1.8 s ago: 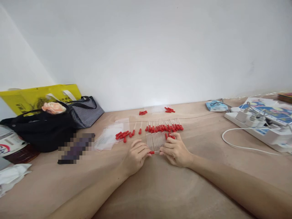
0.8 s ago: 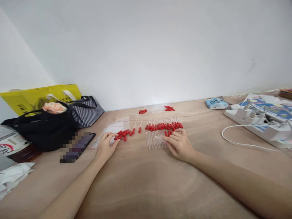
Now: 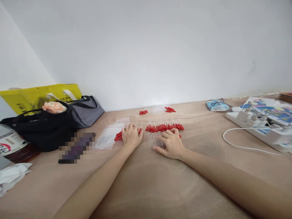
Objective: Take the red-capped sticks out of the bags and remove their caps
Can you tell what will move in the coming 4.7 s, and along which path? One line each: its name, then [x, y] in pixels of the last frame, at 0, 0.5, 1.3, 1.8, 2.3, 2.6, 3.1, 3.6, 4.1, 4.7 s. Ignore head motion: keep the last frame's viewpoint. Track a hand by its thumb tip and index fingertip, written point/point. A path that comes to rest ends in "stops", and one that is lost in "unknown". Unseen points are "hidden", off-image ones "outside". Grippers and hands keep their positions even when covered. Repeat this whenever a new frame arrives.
red rubber cap: [140, 131] [139, 134] [148, 140] [148, 140] [149, 146] [133, 140] [140, 138] [141, 139] [139, 139] [138, 138]
clear glass stick: [141, 124] [145, 127] [157, 140] [157, 140] [157, 147] [171, 140] [160, 137] hidden hidden hidden
left hand: [142, 131]/[138, 132] [138, 135]/[137, 136] [146, 140]/[147, 141] [147, 142]/[148, 139] [145, 144]/[147, 147] [134, 139]/[136, 141] [140, 143]/[141, 141] [142, 143]/[144, 140] [140, 143]/[143, 139] [139, 142]/[140, 139]
right hand: [154, 148]/[158, 141] [167, 142]/[166, 136] [162, 143]/[159, 137] [162, 142]/[159, 141] [160, 148]/[161, 150] [171, 142]/[171, 145] [160, 138]/[158, 138] [147, 147]/[152, 143] [154, 147]/[157, 144] [167, 148]/[167, 149]

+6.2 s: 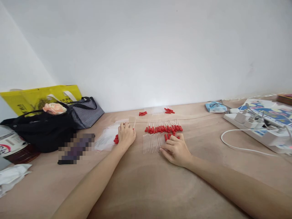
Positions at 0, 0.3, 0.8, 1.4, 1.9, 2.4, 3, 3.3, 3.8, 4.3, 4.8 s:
red rubber cap: hidden [142, 143] [151, 152] [125, 140] [117, 136] hidden hidden hidden hidden hidden hidden
clear glass stick: [135, 123] [151, 141] [157, 152] [160, 141] [140, 141] [140, 143] [142, 145] [142, 145] hidden hidden hidden
red rubber cap: hidden hidden hidden hidden hidden hidden hidden [146, 130] [147, 128] [137, 128] [147, 148]
clear glass stick: hidden hidden hidden hidden hidden hidden hidden hidden [148, 123] [142, 120] [154, 148]
left hand: [134, 129]/[132, 129] [143, 143]/[142, 143] [151, 154]/[152, 152] [123, 142]/[126, 138] [123, 133]/[120, 132] [138, 147]/[140, 145] [139, 146]/[141, 144] [138, 145]/[139, 144] [146, 130]/[147, 129] [136, 132]/[137, 128] [145, 151]/[149, 146]
right hand: [162, 149]/[162, 150] [162, 148]/[160, 139] [160, 152]/[159, 152] [167, 145]/[163, 142] [142, 141]/[142, 144] [136, 149]/[140, 144] [168, 145]/[168, 149] [168, 144]/[170, 150] [168, 145]/[169, 150] [167, 145]/[165, 143] [156, 148]/[154, 147]

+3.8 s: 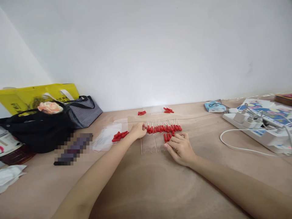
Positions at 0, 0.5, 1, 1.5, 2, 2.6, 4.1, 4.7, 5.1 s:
red rubber cap: [146, 128] [135, 128] [145, 148] [128, 147] [134, 145] hidden hidden hidden hidden
clear glass stick: [147, 123] [141, 120] [153, 148] [162, 144] [148, 140] [137, 141] [139, 146] hidden hidden
left hand: [145, 130]/[146, 129] [134, 132]/[135, 128] [144, 152]/[148, 147] [132, 149]/[134, 150] [134, 145]/[136, 142] [132, 148]/[134, 144] [133, 144]/[137, 140] [148, 131]/[151, 128] [147, 129]/[148, 128]
right hand: [167, 145]/[168, 150] [166, 146]/[164, 143] [155, 148]/[153, 148] [163, 146]/[162, 146] [153, 144]/[150, 144] [133, 151]/[136, 145] [166, 146]/[169, 151] stops

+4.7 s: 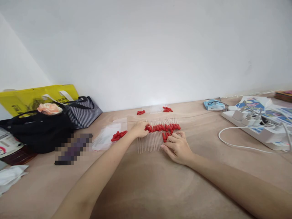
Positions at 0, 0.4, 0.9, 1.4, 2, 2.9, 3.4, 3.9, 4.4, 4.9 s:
red rubber cap: [147, 127] [146, 125] [144, 148] [148, 154] [145, 156] [126, 142] hidden hidden hidden hidden
clear glass stick: hidden [147, 121] [154, 147] [154, 154] [155, 156] [136, 139] [133, 140] [136, 143] hidden hidden
red rubber cap: hidden hidden [141, 129] [141, 129] [141, 129] [141, 129] [141, 129] [128, 113] [140, 152] [142, 155]
clear glass stick: hidden hidden [142, 124] [142, 124] [142, 124] [142, 124] [142, 124] [132, 108] [150, 150] [149, 154]
left hand: [147, 130]/[150, 127] [146, 128]/[147, 128] [139, 149]/[141, 152] [148, 156]/[150, 155] [141, 156]/[144, 159] [125, 146]/[126, 144] [128, 121]/[130, 118] [129, 116]/[129, 116] [142, 155]/[144, 154] [146, 157]/[148, 155]
right hand: [163, 146]/[166, 150] [163, 146]/[166, 150] [159, 150]/[156, 140] [157, 155]/[156, 155] [162, 155]/[161, 156] [137, 143]/[136, 143] [123, 154]/[132, 144] [141, 145]/[141, 144] [159, 154]/[156, 145] [157, 155]/[155, 154]

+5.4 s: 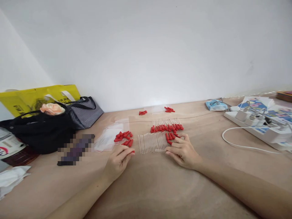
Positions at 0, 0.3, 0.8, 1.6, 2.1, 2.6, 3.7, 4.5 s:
red rubber cap: [133, 153] [117, 141] hidden hidden hidden hidden hidden hidden
clear glass stick: [161, 151] [160, 148] [152, 148] [138, 143] hidden hidden hidden hidden
red rubber cap: hidden hidden hidden [181, 127] [181, 127] [182, 127] [163, 135] [154, 152]
clear glass stick: hidden hidden hidden [178, 121] [178, 121] [179, 122] [155, 131] [159, 153]
left hand: [131, 151]/[134, 149] [120, 140]/[120, 136] [142, 151]/[142, 148] [139, 134]/[139, 133] [140, 133]/[141, 135] [138, 135]/[140, 136] [168, 136]/[172, 138] [153, 155]/[155, 153]
right hand: [168, 152]/[167, 153] [168, 150]/[165, 150] [159, 152]/[156, 150] [167, 153]/[164, 152] [182, 130]/[180, 130] [183, 127]/[183, 126] [170, 138]/[166, 136] [163, 153]/[161, 152]

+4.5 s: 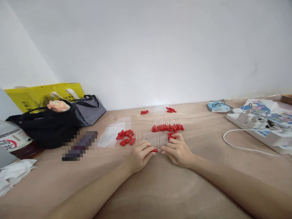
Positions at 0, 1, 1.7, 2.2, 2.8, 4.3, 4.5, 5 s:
red rubber cap: [155, 150] [144, 148] hidden hidden hidden hidden hidden hidden
clear glass stick: [160, 151] [165, 149] [168, 139] hidden hidden hidden hidden hidden
red rubber cap: hidden hidden hidden [181, 127] [178, 126] [159, 150] [159, 152] [174, 136]
clear glass stick: hidden hidden hidden [179, 121] [176, 121] [155, 151] [154, 153] [136, 137]
left hand: [154, 153]/[156, 151] [141, 148]/[144, 147] [138, 146]/[137, 144] [162, 151]/[157, 144] [170, 149]/[163, 142] [153, 151]/[153, 151] [151, 152]/[152, 153] [135, 136]/[137, 138]
right hand: [163, 151]/[161, 151] [171, 150]/[169, 150] [170, 138]/[168, 138] [161, 147]/[163, 140] [173, 126]/[176, 127] [161, 152]/[159, 149] [160, 153]/[160, 153] [175, 138]/[173, 137]

